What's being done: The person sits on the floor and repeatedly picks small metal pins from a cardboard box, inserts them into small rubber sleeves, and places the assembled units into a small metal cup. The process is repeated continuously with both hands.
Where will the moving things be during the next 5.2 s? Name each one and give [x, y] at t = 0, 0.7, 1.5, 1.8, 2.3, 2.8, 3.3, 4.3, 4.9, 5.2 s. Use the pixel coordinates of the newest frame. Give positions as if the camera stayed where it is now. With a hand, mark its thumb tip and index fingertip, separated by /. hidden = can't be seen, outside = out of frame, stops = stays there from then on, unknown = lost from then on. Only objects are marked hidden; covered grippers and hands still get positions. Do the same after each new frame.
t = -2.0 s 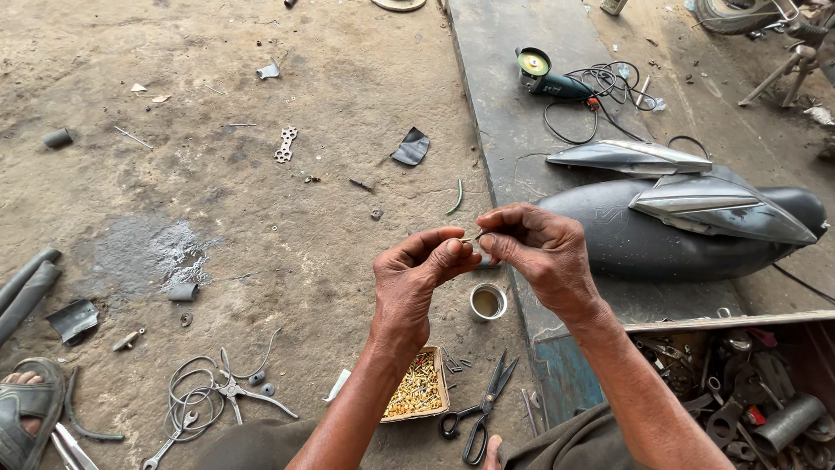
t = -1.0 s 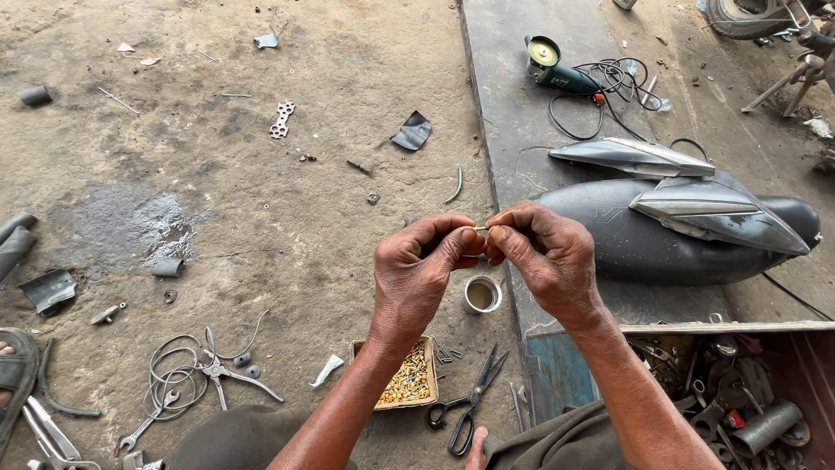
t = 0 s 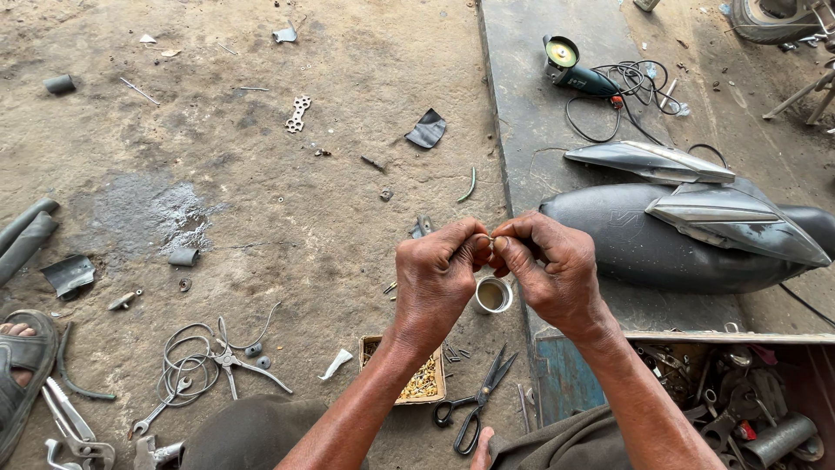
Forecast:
small brass pin with rubber sleeve: [492, 240] [489, 233] [486, 239] [480, 243] [468, 232] [479, 230] [478, 237] [467, 239] [475, 215] [478, 203]
left hand: [483, 240]/[491, 241] [477, 235]/[483, 228] [472, 238]/[485, 242] [468, 243]/[482, 244] [457, 231]/[475, 238] [465, 227]/[475, 242] [464, 236]/[476, 248] [462, 241]/[474, 251] [453, 206]/[460, 196] [476, 220]/[480, 203]
right hand: [500, 242]/[496, 240] [504, 235]/[495, 233] [498, 237]/[493, 240] [488, 245]/[486, 247] [479, 236]/[477, 231] [492, 230]/[489, 230] [490, 233]/[488, 238] [478, 242]/[475, 236] [463, 211]/[460, 204] [492, 207]/[488, 210]

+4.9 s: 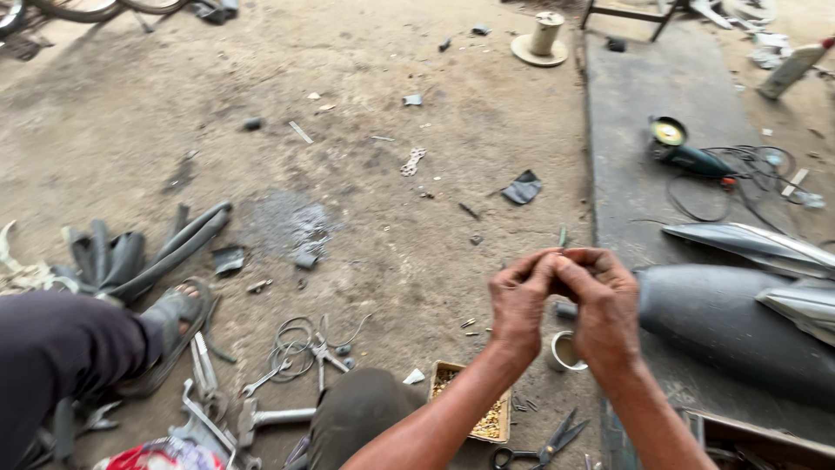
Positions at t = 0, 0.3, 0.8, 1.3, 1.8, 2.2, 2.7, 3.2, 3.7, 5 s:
small brass pin with rubber sleeve: [575, 268] [580, 258] [592, 283] [586, 288] [585, 303] [576, 310] [582, 295] [586, 294] [591, 296] [581, 297]
left hand: [554, 256]/[563, 249] [576, 272]/[582, 258] [582, 282]/[580, 275] [576, 292]/[576, 283] [577, 305]/[577, 296] [571, 316]/[572, 303] [567, 308]/[577, 286] [575, 295]/[574, 286] [579, 294]/[583, 292] [576, 305]/[582, 294]
right hand: [565, 261]/[563, 255] [593, 263]/[589, 265] [601, 286]/[605, 279] [594, 294]/[597, 280] [590, 306]/[600, 303] [585, 315]/[584, 317] [600, 291]/[587, 304] [610, 293]/[595, 310] [611, 294]/[596, 307] [596, 294]/[582, 308]

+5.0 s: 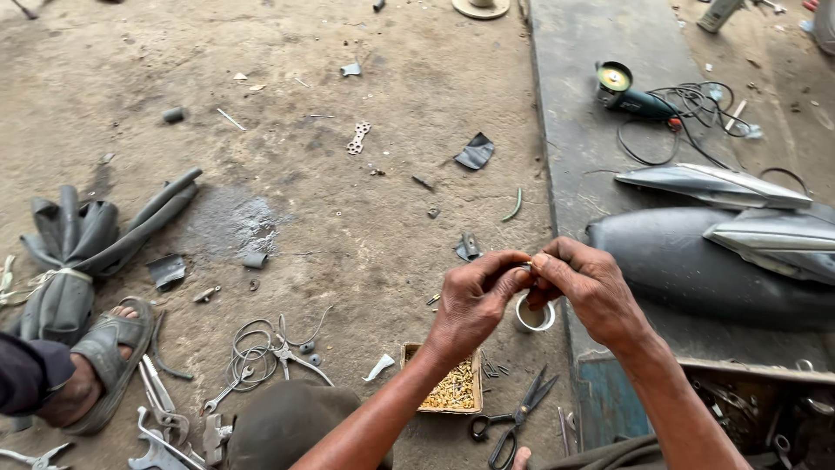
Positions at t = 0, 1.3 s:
small brass pin with rubber sleeve: [528, 264] [515, 282]
left hand: [523, 273]/[529, 261] [506, 281]/[517, 281]
right hand: [543, 259]/[531, 273] [524, 281]/[527, 281]

